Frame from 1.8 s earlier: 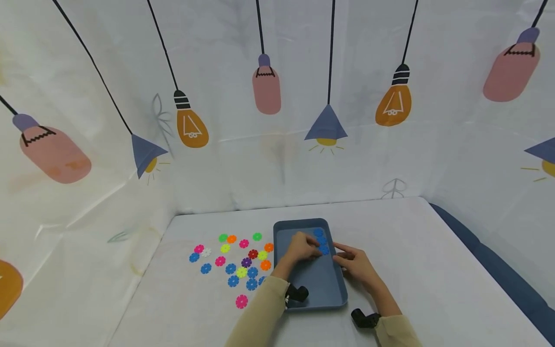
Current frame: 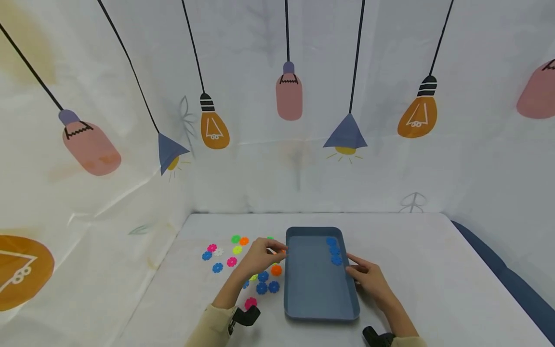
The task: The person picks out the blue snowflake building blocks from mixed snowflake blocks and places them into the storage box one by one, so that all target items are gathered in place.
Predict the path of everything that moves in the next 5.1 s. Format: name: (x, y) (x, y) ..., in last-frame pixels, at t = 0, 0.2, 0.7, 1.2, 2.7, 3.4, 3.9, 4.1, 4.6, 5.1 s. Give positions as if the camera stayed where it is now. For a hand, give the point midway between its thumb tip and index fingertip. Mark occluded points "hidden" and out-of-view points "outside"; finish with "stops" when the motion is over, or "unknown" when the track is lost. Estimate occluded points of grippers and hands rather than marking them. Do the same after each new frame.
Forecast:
blue snowflake block: (243, 270) (243, 270) (243, 270) (243, 270) (241, 269) (255, 263) (266, 258) (272, 256) (285, 253) (299, 251)
left hand: (287, 256) (277, 261) (256, 270) (243, 277) (239, 274) (250, 262) (264, 257) (271, 256) (284, 253) (300, 253)

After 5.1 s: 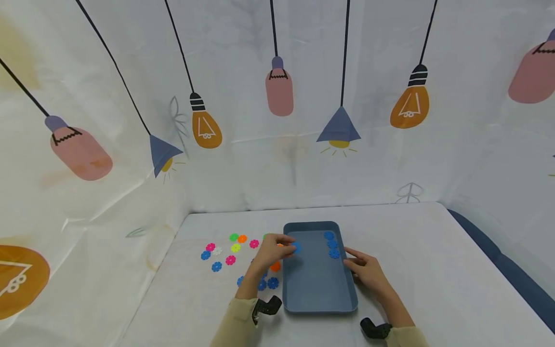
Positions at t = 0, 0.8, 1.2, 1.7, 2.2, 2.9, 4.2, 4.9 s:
blue snowflake block: (296, 247) (314, 245) (323, 246) (331, 250) (335, 258) (337, 262) stops
left hand: (297, 249) (313, 245) (322, 248) (330, 251) (336, 257) (337, 262) (336, 265) (337, 267)

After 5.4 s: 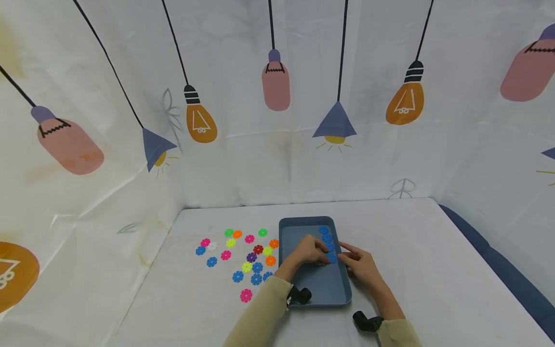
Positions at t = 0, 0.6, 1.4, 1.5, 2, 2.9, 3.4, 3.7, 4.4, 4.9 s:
left hand: (331, 261) (326, 262) (303, 259) (295, 258) (261, 264) (235, 278) stops

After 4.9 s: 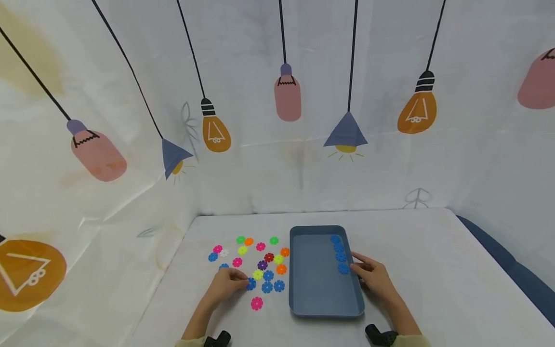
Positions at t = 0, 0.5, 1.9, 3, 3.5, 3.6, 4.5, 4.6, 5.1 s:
blue snowflake block: (251, 283) (256, 273) (286, 256) (320, 263) (333, 267) (336, 267) (344, 276) stops
left hand: (248, 285) (252, 275) (283, 254) (320, 262) (334, 265) (336, 266) (343, 274) stops

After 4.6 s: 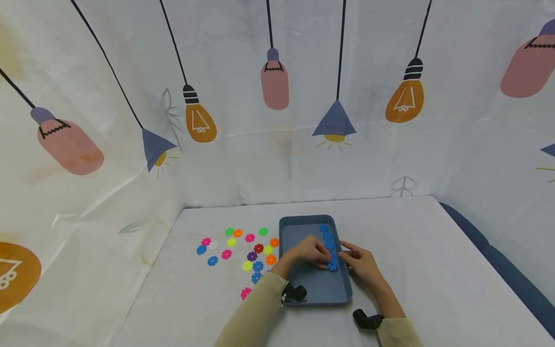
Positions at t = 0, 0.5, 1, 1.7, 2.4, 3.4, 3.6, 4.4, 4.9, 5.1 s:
left hand: (333, 264) (333, 265) (333, 266) (333, 267) (331, 265) (289, 253) (281, 257) (256, 274) (254, 281) (255, 283)

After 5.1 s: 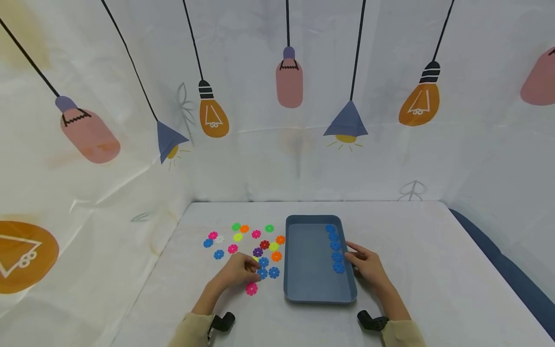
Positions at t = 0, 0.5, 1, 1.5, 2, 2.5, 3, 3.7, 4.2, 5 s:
blue snowflake block: (262, 274) (262, 275) (266, 263) (279, 244) (295, 237) (305, 230) (311, 228) (316, 230) stops
left hand: (260, 279) (262, 278) (263, 264) (279, 244) (294, 236) (304, 229) (311, 228) (315, 231) stops

